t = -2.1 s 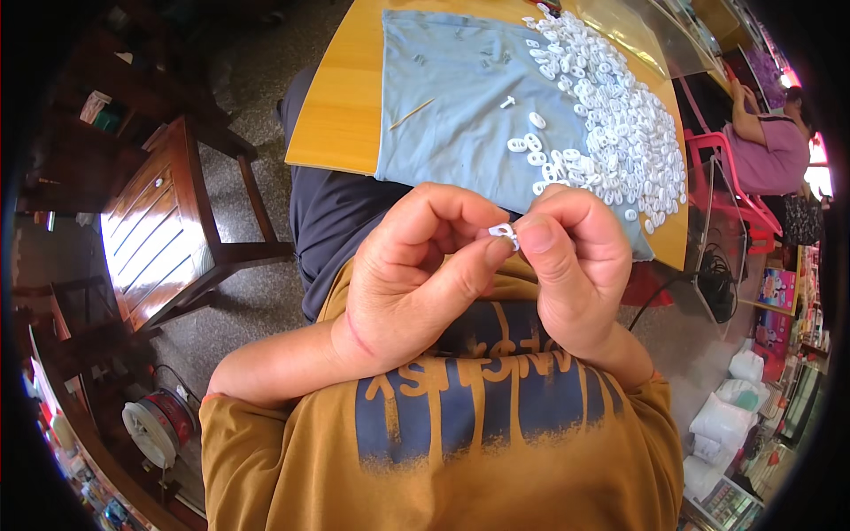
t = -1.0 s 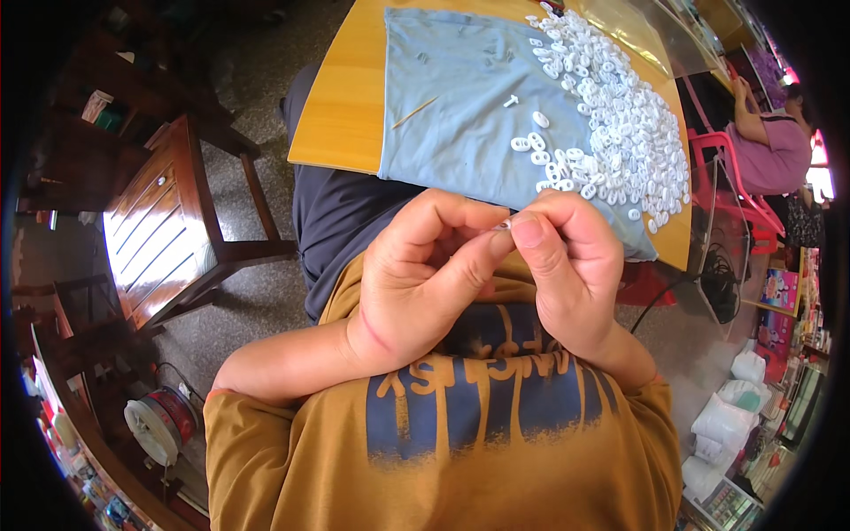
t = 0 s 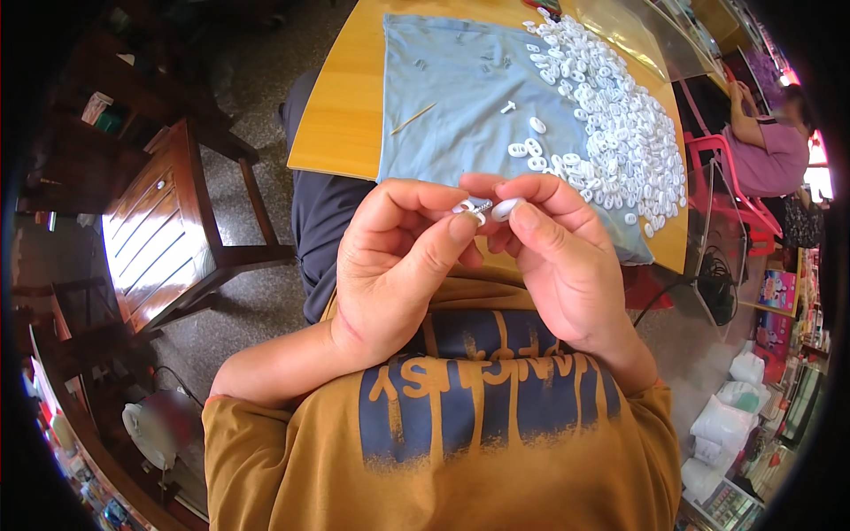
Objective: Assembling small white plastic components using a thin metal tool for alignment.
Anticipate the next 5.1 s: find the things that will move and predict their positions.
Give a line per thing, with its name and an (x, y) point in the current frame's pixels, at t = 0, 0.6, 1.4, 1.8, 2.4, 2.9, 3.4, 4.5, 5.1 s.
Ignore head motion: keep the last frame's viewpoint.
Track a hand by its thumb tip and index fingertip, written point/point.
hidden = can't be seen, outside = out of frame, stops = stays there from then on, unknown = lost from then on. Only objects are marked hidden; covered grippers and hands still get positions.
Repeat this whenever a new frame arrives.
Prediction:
white plastic cord lock insert: (471, 211) (469, 221) (479, 236) (484, 230) (496, 236) (505, 247) (513, 258) (440, 39) hidden
small metal spring: (483, 206) (483, 217) (493, 232) hidden hidden hidden hidden hidden hidden
white oval cord lock shell: (506, 208) (502, 219) (508, 215) (500, 217) (507, 221) (513, 231) (515, 248) (446, 35) hidden
left hand: (462, 230)/(458, 203) (460, 238)/(455, 205) (472, 247)/(467, 221) (478, 244)/(474, 217) (480, 259)/(490, 192) (484, 269)/(500, 202) (491, 276)/(504, 232) (426, 31)/(431, 30) (453, 14)/(458, 12)
right hand: (527, 203)/(501, 186) (523, 217)/(502, 204) (529, 228)/(525, 206) (517, 233)/(519, 215) (522, 238)/(525, 208) (511, 268)/(519, 211) (512, 270)/(513, 218) (465, 242)/(458, 217) (434, 249)/(428, 242)

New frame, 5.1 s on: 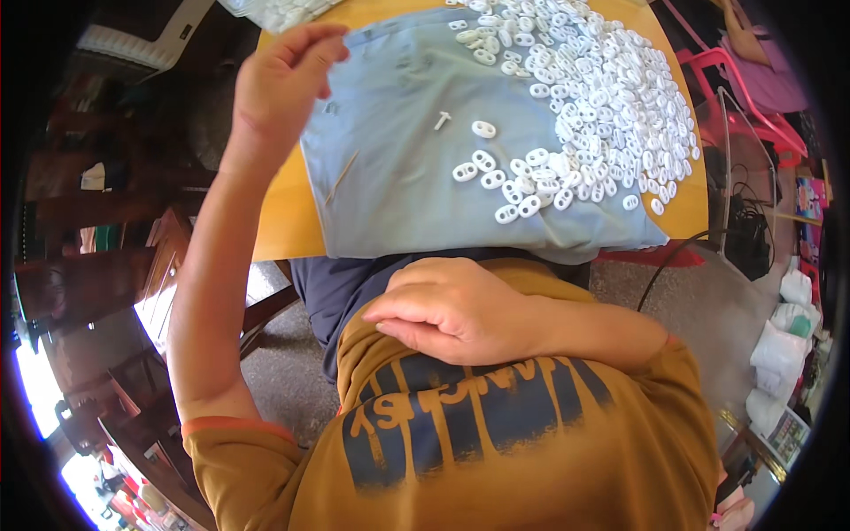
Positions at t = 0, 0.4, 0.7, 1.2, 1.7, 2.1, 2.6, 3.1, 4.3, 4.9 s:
white plastic cord lock insert: hidden hidden hidden hidden (558, 118) (412, 116) (374, 196) (345, 178) (365, 176) (352, 167)
left hand: (336, 42)/(345, 33) (514, 183)/(558, 137) (498, 204)/(538, 161) (543, 135)/(572, 118) (528, 120)/(546, 107) (412, 118)/(396, 116) (370, 213)/(352, 190) (344, 189)/(324, 175) (366, 186)/(350, 168) (354, 178)/(338, 166)
right hand: (389, 327)/(384, 319) (413, 348)/(416, 335) (425, 322)/(424, 314) (413, 299)/(406, 297) (415, 303)/(405, 293) (443, 252)/(438, 240) (471, 110)/(461, 96) (422, 80)/(413, 68) (370, 118)/(354, 108) (368, 119)/(356, 105)

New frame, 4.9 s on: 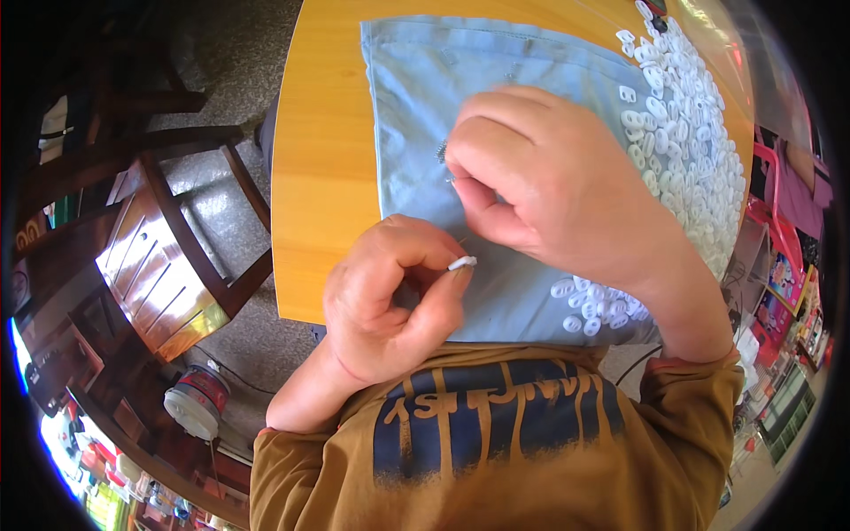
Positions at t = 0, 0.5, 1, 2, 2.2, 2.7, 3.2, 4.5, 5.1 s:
white plastic cord lock insert: (462, 263) (439, 242) (442, 242) (440, 247) (437, 247) (437, 252) (439, 250) (401, 270) (476, 251)
small metal spring: (450, 182) (457, 248) (458, 251) (454, 253) (454, 256) (454, 259) (456, 256) (441, 277) (488, 255)
left hand: (457, 271)/(447, 262) (432, 254)/(413, 221) (433, 259)/(419, 228) (436, 264)/(421, 243) (433, 269)/(415, 248) (435, 270)/(414, 250) (437, 272)/(418, 248) (398, 275)/(381, 250) (469, 262)/(459, 226)
right hand: (487, 179)/(492, 170) (487, 244)/(487, 228) (486, 249)/(484, 238) (484, 246)/(476, 251) (483, 251)/(474, 250) (486, 262)/(475, 260) (489, 260)/(488, 251) (477, 290)/(500, 276) (602, 261)/(612, 247)

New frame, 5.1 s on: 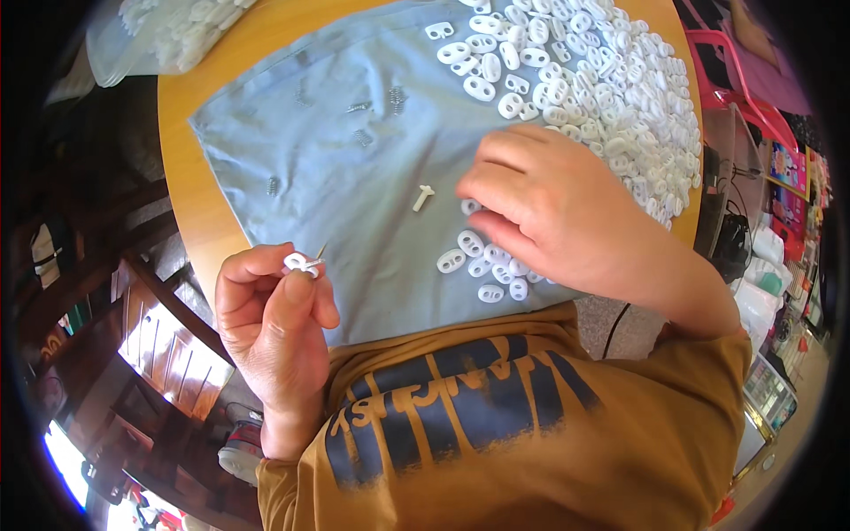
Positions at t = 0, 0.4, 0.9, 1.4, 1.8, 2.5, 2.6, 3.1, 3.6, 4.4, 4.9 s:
white plastic cord lock insert: (300, 264) (318, 270) (291, 296) (293, 280) (306, 268) (292, 275) (293, 273) (300, 269) (304, 276) (305, 293) (314, 322)
small metal spring: (315, 263) (337, 267) (306, 295) (307, 274) (318, 260) (304, 267) (304, 266) (310, 262) hidden hidden hidden
white oval cord lock shell: (471, 206) (457, 197) (316, 271) (324, 244) (326, 226) (302, 248) (310, 242) (317, 252) (314, 259) (312, 271) (322, 300)
left hand: (293, 277)/(279, 250) (313, 289)/(297, 261) (278, 309)/(270, 274) (278, 288)/(274, 265) (288, 278)/(280, 259) (272, 283)/(269, 263) (275, 281)/(271, 261) (289, 280)/(281, 259) (295, 295)/(284, 259) (300, 312)/(275, 250) (322, 339)/(284, 282)
right hand: (493, 216)/(490, 197) (458, 214)/(448, 190) (332, 283)/(315, 254) (335, 241)/(325, 222) (333, 215)/(334, 207) (315, 266)/(287, 235) (320, 251)/(292, 221) (327, 270)/(289, 231) (331, 280)/(298, 249) (331, 309)/(265, 260) (331, 327)/(255, 288)

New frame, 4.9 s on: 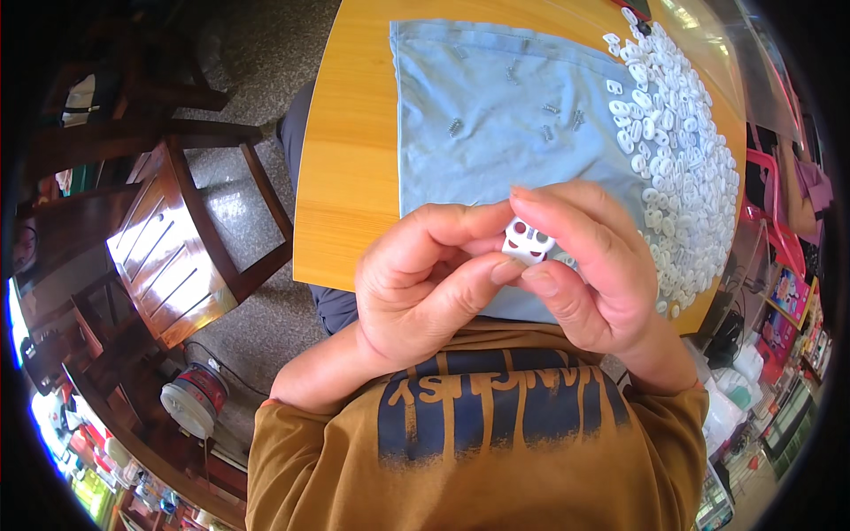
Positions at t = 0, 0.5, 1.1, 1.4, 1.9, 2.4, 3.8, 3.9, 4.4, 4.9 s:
white oval cord lock shell: (530, 235) (521, 269) hidden hidden hidden hidden hidden hidden hidden hidden
left hand: (497, 275)/(500, 205) (503, 294)/(495, 252) unknown
right hand: (523, 263)/(518, 190) (520, 273)/(517, 226) (712, 444)/(738, 428) outside/(673, 515) outside/(697, 510) (697, 529)/(699, 495) (704, 517)/(701, 486) (690, 526)/(699, 479) outside/(692, 488) (598, 155)/(603, 143)

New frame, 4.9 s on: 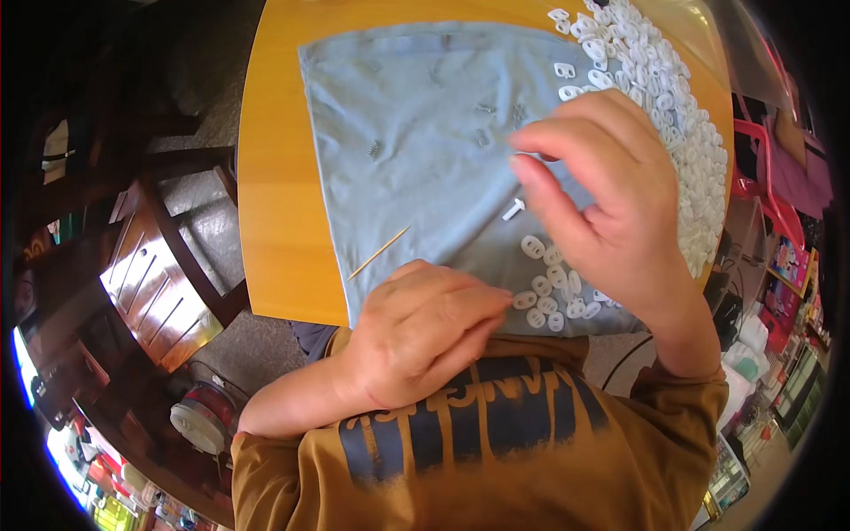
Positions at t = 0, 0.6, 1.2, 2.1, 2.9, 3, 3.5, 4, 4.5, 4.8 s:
small metal spring: (481, 137) (472, 160) (460, 191) (430, 222) (464, 245) (472, 243) (460, 261) stops
left hand: (484, 316)/(500, 301) (475, 310)/(484, 294) (414, 260)/(415, 226) (415, 231)/(408, 223) (436, 255)/(443, 232) (436, 268)/(447, 229) (424, 270)/(433, 234) (424, 265)/(429, 232) (430, 269)/(432, 238) (432, 273)/(434, 245)
right hand: (542, 158)/(542, 146) (500, 155)/(509, 147) (477, 203)/(475, 192) (479, 204)/(476, 193) (477, 259)/(462, 245) (489, 256)/(466, 244) (474, 269)/(465, 256) (473, 264)/(465, 253) (467, 264)/(465, 251) (465, 262)/(465, 256)

